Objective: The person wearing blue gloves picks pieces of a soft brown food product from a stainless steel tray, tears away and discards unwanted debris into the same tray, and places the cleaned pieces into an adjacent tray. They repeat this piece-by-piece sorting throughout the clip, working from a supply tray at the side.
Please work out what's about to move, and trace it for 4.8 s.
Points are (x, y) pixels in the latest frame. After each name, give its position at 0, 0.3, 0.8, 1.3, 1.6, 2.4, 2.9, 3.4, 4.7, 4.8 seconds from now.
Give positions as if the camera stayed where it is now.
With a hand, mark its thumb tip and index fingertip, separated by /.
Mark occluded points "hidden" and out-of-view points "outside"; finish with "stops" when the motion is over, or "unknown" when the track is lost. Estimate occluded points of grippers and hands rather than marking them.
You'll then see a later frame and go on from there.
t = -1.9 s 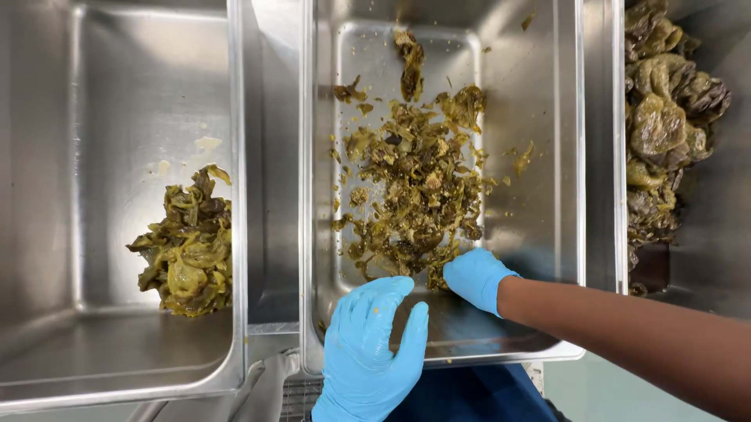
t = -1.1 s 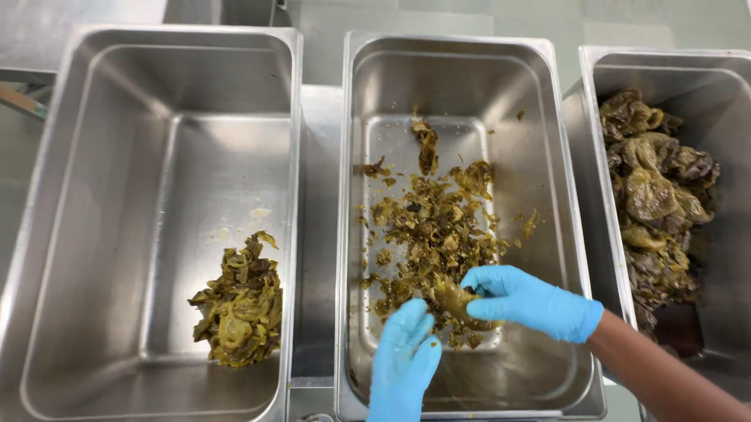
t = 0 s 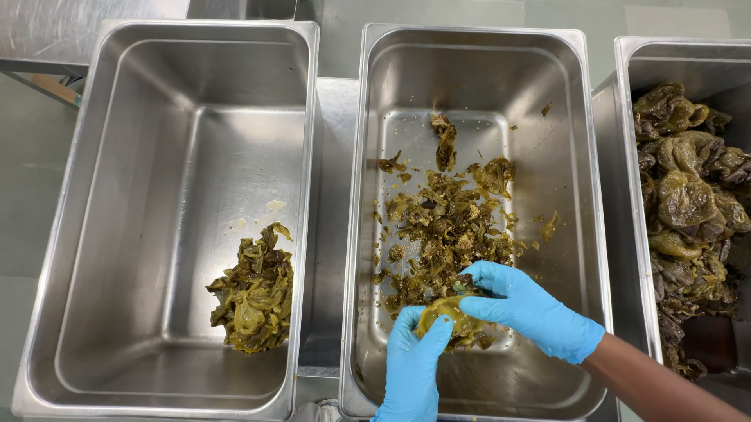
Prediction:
soft olive-green roasted pepper piece: (447, 318) (456, 319) (443, 315) (429, 312) (425, 309) (416, 310) (412, 314) (422, 312) (400, 315) (404, 316)
small brown seedy pepper scrap: hidden hidden hidden hidden hidden hidden hidden hidden (474, 298) (475, 267)
left hand: (442, 322)/(436, 312) (437, 317)/(437, 306) (429, 314)/(432, 298) (405, 311)/(421, 294) (407, 310)/(419, 291) (393, 313)/(408, 294) (386, 315)/(403, 294) (402, 314)/(414, 297) (382, 322)/(388, 302) (383, 322)/(385, 303)
right hand: (465, 304)/(459, 285) (458, 293)/(448, 282) (470, 297)/(428, 289) (469, 327)/(441, 314) (483, 322)/(454, 316) (474, 296)/(436, 289) (477, 324)/(439, 315) (465, 336)/(432, 330) (489, 306)/(470, 295) (487, 268)/(472, 265)

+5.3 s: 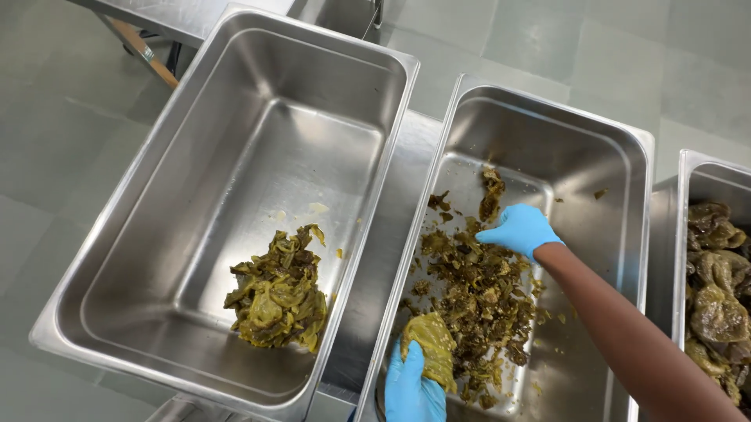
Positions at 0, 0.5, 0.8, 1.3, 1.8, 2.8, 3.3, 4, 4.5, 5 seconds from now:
soft olive-green roasted pepper piece: (429, 346) (437, 337) (428, 336) (436, 337) (439, 341) (436, 338) (440, 345) (446, 354) (439, 348) (445, 357)
left hand: (412, 346)/(413, 329) (415, 338)/(428, 319) (406, 338)/(425, 325) (411, 339)/(426, 324) (405, 339)/(432, 321) (382, 343)/(427, 320) (404, 342)/(428, 318) (421, 339)/(438, 328) (421, 336)/(432, 320) (436, 339)/(443, 330)
right hand: (482, 239)/(503, 239) (487, 291)/(458, 276) (460, 362)/(417, 332) (469, 363)/(434, 349) (493, 388)/(464, 384) (503, 401)/(495, 390) (489, 322)/(468, 307) (492, 372)/(471, 355) (507, 341)/(505, 326) (466, 361)/(441, 319)

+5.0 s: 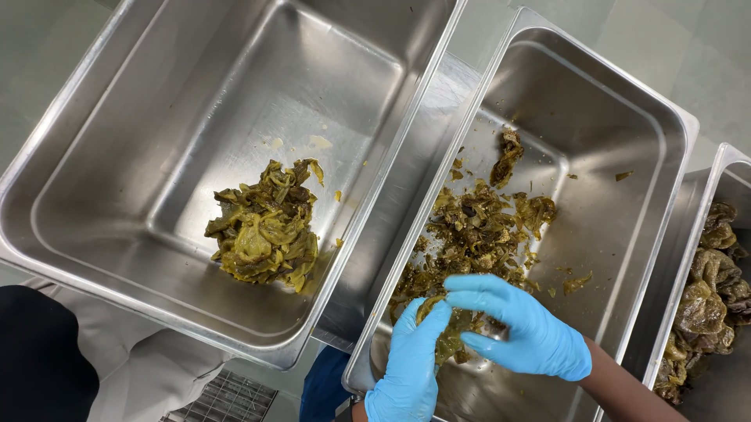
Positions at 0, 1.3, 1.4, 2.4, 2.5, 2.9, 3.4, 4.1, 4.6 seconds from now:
soft olive-green roasted pepper piece: (447, 326) (448, 323) (446, 322) (439, 308) (439, 309) (440, 314) (479, 324) (451, 344) (443, 322)
left hand: (439, 307)/(446, 298) (420, 304)/(440, 293) (418, 303)/(439, 293) (417, 302)/(445, 298) (418, 302)/(445, 297) (404, 299)/(437, 284) (464, 329)/(473, 288) (383, 289)/(467, 277) (415, 295)/(441, 282)
right hand: (469, 333)/(453, 288) (531, 307)/(523, 301) (515, 310)/(507, 300) (461, 368)/(432, 334) (461, 379)/(431, 350) (484, 349)/(477, 350) (489, 307)/(474, 292) (503, 343)/(504, 307) (454, 355)/(454, 330)

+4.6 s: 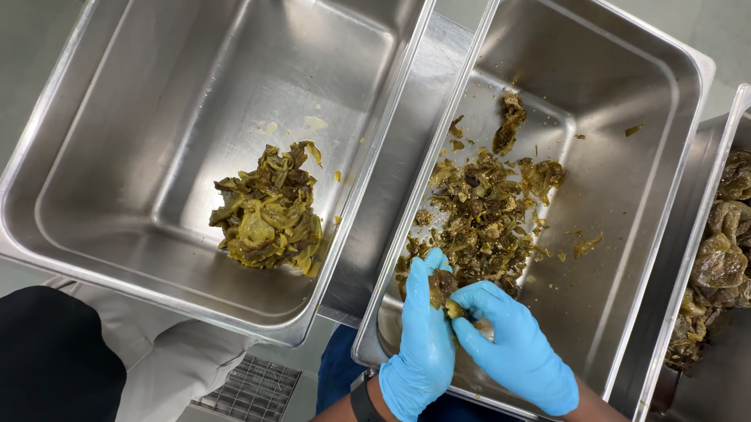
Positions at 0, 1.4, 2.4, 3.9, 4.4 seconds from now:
soft olive-green roasted pepper piece: (444, 293) (464, 294) (474, 293) (474, 298) (471, 291)
thin strip of pepper skin: hidden hidden (498, 279) (557, 244) hidden
left hand: (413, 268)/(440, 254) (450, 307)/(460, 269) (471, 314)/(470, 263) (457, 308)/(464, 280) (431, 272)/(462, 263)
right hand: (457, 325)/(455, 300) (474, 325)/(474, 310) (514, 272)/(508, 264) (580, 229)/(569, 221) (513, 284)/(500, 254)

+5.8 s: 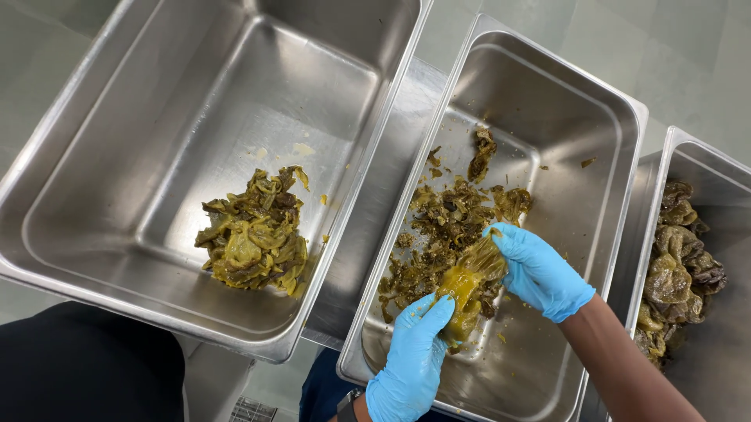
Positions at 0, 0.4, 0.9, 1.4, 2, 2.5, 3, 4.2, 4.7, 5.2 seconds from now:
soft olive-green roasted pepper piece: (461, 298) (456, 310) (468, 326) (467, 333) (456, 308) (453, 290) (448, 287) (421, 285) (429, 283) (426, 278)
wide translucent flap of pepper skin: (485, 254) (517, 216) hidden hidden hidden hidden hidden hidden hidden hidden
left hand: (446, 302)/(454, 290) (445, 303)/(452, 289) (463, 327)/(470, 312) (476, 322)/(484, 321) (450, 311)/(452, 295) (425, 292)/(431, 277) (416, 288)/(424, 276) (418, 300)/(415, 286) (425, 298)/(412, 277) (426, 293)/(421, 266)
right hand: (499, 234)/(487, 229) (519, 206)/(506, 200) (486, 304)/(457, 273) (492, 288)/(481, 284) (476, 275)/(468, 264) (476, 290)/(463, 272) (472, 289)/(460, 267) (438, 322)/(442, 298) (440, 338)/(440, 327) (456, 402)/(463, 400)

